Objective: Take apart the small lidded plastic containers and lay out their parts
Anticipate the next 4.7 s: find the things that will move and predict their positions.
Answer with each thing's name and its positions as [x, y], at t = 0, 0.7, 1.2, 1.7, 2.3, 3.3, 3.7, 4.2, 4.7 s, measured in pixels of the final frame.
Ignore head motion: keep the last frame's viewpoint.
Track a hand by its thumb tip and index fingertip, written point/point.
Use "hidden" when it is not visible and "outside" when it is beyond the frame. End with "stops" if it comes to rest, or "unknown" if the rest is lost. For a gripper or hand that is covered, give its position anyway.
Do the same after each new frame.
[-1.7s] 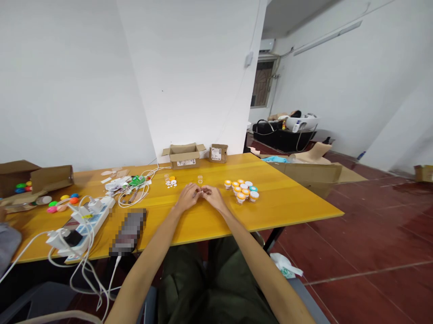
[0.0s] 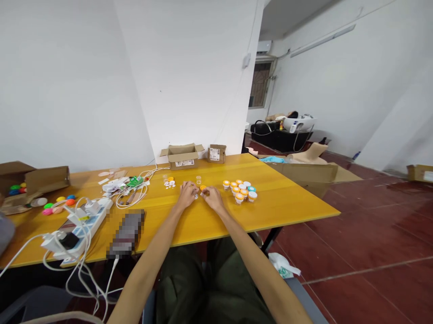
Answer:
left hand: [197, 191]/[199, 194] [192, 192]/[194, 189] [192, 190]/[195, 191] [189, 188]/[189, 190] [184, 183]/[185, 189] [203, 201]/[196, 183] [204, 198]/[198, 184] [201, 193]/[199, 182] [199, 189]/[198, 180]
right hand: [201, 195]/[199, 194] [204, 193]/[198, 191] [204, 194]/[198, 191] [200, 193]/[197, 192] [187, 197]/[189, 191] [201, 198]/[205, 188] [196, 184]/[201, 179] [196, 183]/[196, 180] [196, 180]/[193, 178]

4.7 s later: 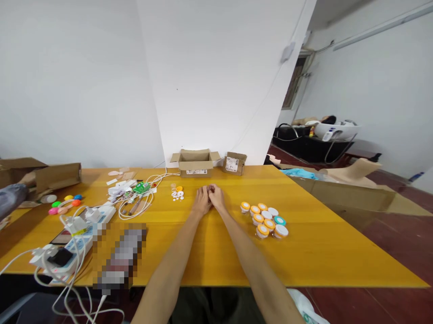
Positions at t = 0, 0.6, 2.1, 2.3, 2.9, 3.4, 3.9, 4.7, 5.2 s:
small clear plastic container: [244, 208] [244, 208] [244, 208] [244, 208] hidden hidden [212, 209] [208, 206] [208, 207]
orange plastic lid with white label: [245, 205] [245, 205] [245, 205] [245, 205] hidden hidden [212, 206] [208, 204] [208, 204]
left hand: [210, 201]/[209, 190] [210, 193]/[207, 183] [206, 197]/[207, 190] [206, 196]/[207, 190] [204, 202]/[209, 198] [210, 208]/[213, 208] [211, 212]/[214, 205] [208, 210]/[209, 204] [206, 210]/[210, 204]
right hand: [208, 190]/[204, 187] [207, 182]/[207, 179] [211, 215]/[211, 209] [215, 215]/[214, 207] [238, 208]/[231, 204] [238, 207]/[230, 206] [210, 205]/[207, 201] [208, 193]/[205, 189] [209, 197]/[205, 197]

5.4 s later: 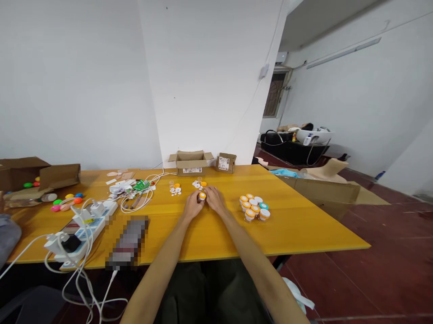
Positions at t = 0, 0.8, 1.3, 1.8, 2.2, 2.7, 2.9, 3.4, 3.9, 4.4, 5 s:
left hand: [201, 201]/[204, 196] [207, 198]/[205, 195] [204, 194]/[205, 194] [201, 192]/[201, 197] [201, 191]/[200, 199] [206, 196]/[203, 202] [206, 195]/[205, 198] [205, 195]/[202, 200] [205, 196]/[203, 200] [203, 191]/[200, 200] [204, 199]/[202, 199]
right hand: [205, 192]/[201, 193] [204, 190]/[206, 200] [203, 192]/[204, 198] [200, 198]/[202, 198] [198, 204]/[202, 199] [202, 204]/[202, 199] [202, 203]/[203, 198] [202, 204]/[202, 198] [202, 204]/[202, 199] [203, 204]/[203, 201] [208, 197]/[209, 194]

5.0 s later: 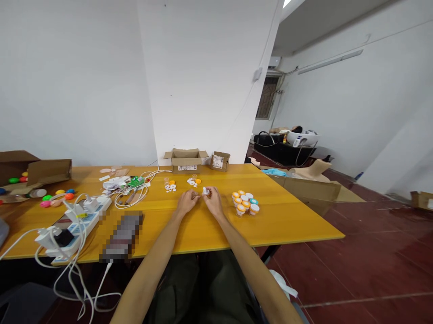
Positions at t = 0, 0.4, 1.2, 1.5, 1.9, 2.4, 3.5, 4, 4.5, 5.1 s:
small clear plastic container: [198, 195] [197, 196] [200, 194] [200, 196] [201, 197] [205, 192] [216, 182] stops
small white inner cup: [206, 191] [206, 190] [200, 196] [200, 197] [199, 197] [195, 196] [197, 199] stops
right hand: [202, 194]/[203, 191] [203, 192]/[204, 190] [195, 198]/[197, 196] [195, 198]/[198, 196] [193, 201]/[195, 197] [198, 198]/[197, 198] [202, 190]/[201, 187] [192, 188]/[196, 182] [202, 187]/[202, 185] [209, 186]/[210, 181]

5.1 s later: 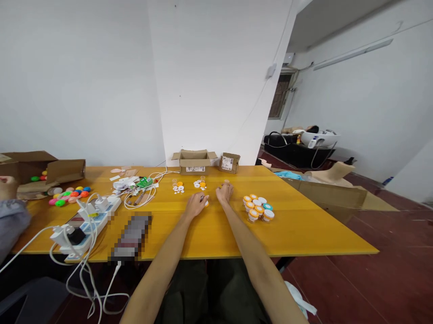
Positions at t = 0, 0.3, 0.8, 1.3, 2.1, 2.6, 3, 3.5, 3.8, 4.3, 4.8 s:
small packet of white parts: hidden hidden hidden hidden hidden hidden [205, 197] [202, 193] [199, 190] [207, 197] [208, 196]
left hand: [207, 195]/[202, 204] [208, 196]/[203, 204] [207, 194]/[205, 200] [207, 195]/[207, 200] [206, 193]/[206, 198] [207, 199]/[208, 198] [209, 199]/[208, 200] [206, 195]/[204, 195] [204, 192]/[202, 190] [210, 199]/[208, 197] [212, 199]/[210, 198]
right hand: [217, 188]/[218, 183] [214, 189]/[216, 181] [210, 190]/[207, 187] [205, 203]/[202, 198] [205, 203]/[203, 198] [205, 201]/[202, 196] [204, 201]/[201, 198] [206, 201]/[205, 196] [204, 205]/[205, 201] [206, 197]/[206, 200] [208, 195]/[209, 202]

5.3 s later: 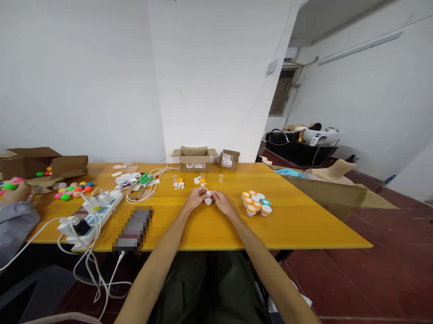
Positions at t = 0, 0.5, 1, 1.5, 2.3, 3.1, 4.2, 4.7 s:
left hand: [212, 197]/[209, 194] [213, 197]/[211, 194] [213, 197]/[211, 195] [211, 194]/[210, 192] [203, 194]/[206, 191] [210, 193]/[208, 192] [212, 193]/[210, 192] [205, 190]/[205, 190]

